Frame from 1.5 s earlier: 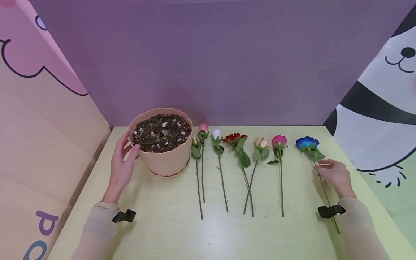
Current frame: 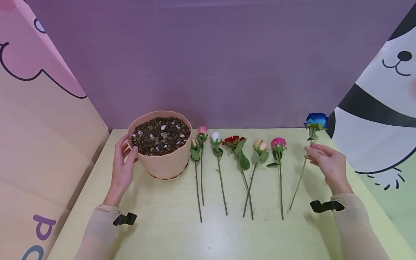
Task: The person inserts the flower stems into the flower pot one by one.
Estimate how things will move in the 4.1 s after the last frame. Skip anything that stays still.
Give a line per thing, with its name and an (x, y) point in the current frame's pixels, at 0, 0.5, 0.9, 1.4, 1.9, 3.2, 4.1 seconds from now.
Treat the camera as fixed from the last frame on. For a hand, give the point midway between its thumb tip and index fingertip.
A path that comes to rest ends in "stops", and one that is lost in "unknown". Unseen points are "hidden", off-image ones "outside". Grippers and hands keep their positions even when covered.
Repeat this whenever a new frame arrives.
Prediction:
blue rose: (310, 146) (300, 137) (301, 131) (291, 124) (281, 113) (221, 79) (180, 80)
right hand: (312, 146) (301, 136) (297, 130) (285, 123) (276, 115) (223, 83) (186, 88)

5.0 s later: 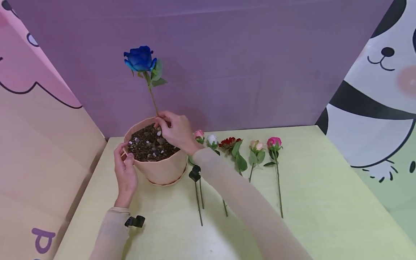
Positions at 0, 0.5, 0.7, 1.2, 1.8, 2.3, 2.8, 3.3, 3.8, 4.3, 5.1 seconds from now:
blue rose: (151, 94) (149, 93) (150, 94) (152, 95) (161, 94) (147, 100) (155, 95) (162, 95) (166, 96) stops
right hand: (166, 120) (167, 122) (168, 122) (167, 121) (170, 120) (170, 123) (170, 122) (172, 116) (188, 116) (211, 126) (251, 139)

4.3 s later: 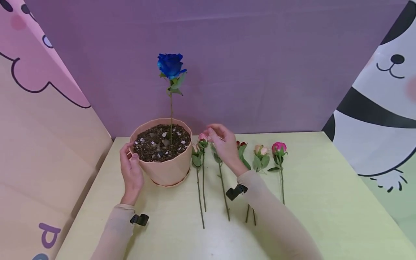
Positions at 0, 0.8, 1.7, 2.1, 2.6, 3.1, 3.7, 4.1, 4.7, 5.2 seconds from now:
hot pink rose: (281, 173) (281, 173) (281, 173) (280, 173) (278, 173) (281, 165) (280, 148) (272, 135) (258, 120) (240, 106)
right hand: (216, 129) (256, 143) (288, 165) (286, 168) (282, 168) (284, 162) (285, 147) (275, 138) (260, 126) (239, 112)

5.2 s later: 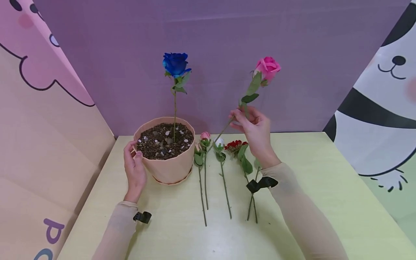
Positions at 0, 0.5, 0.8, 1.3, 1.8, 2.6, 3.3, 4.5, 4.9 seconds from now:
hot pink rose: (243, 105) (213, 97) (195, 90) (161, 105) (152, 106) (156, 113) (158, 116) (162, 123) (162, 123)
right hand: (242, 111) (217, 105) (199, 100) (173, 110) (166, 116) (169, 125) (170, 123) (185, 128) (197, 130)

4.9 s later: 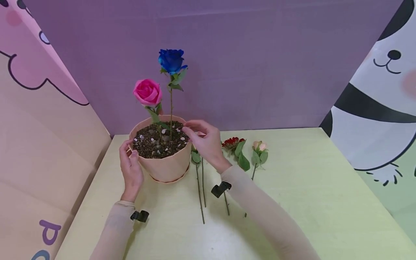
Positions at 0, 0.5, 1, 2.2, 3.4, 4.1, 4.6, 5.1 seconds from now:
red gerbera daisy: (242, 162) (242, 162) (242, 162) (239, 165) (237, 157) (224, 136) (228, 104) (215, 82)
right hand: (194, 128) (214, 133) (234, 140) (249, 169) (246, 160) (237, 141) (237, 116) (224, 93)

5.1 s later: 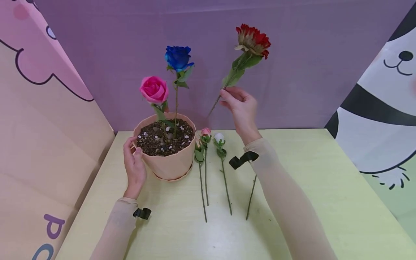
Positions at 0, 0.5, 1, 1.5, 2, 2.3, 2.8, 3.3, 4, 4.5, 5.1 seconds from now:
red gerbera daisy: (229, 82) (202, 82) (193, 83) (184, 85) (187, 90) (184, 96) (180, 97) (192, 90) stops
right hand: (229, 92) (208, 94) (198, 97) (193, 97) (195, 105) (193, 110) (190, 114) (198, 110) (204, 109) (217, 113) (244, 127)

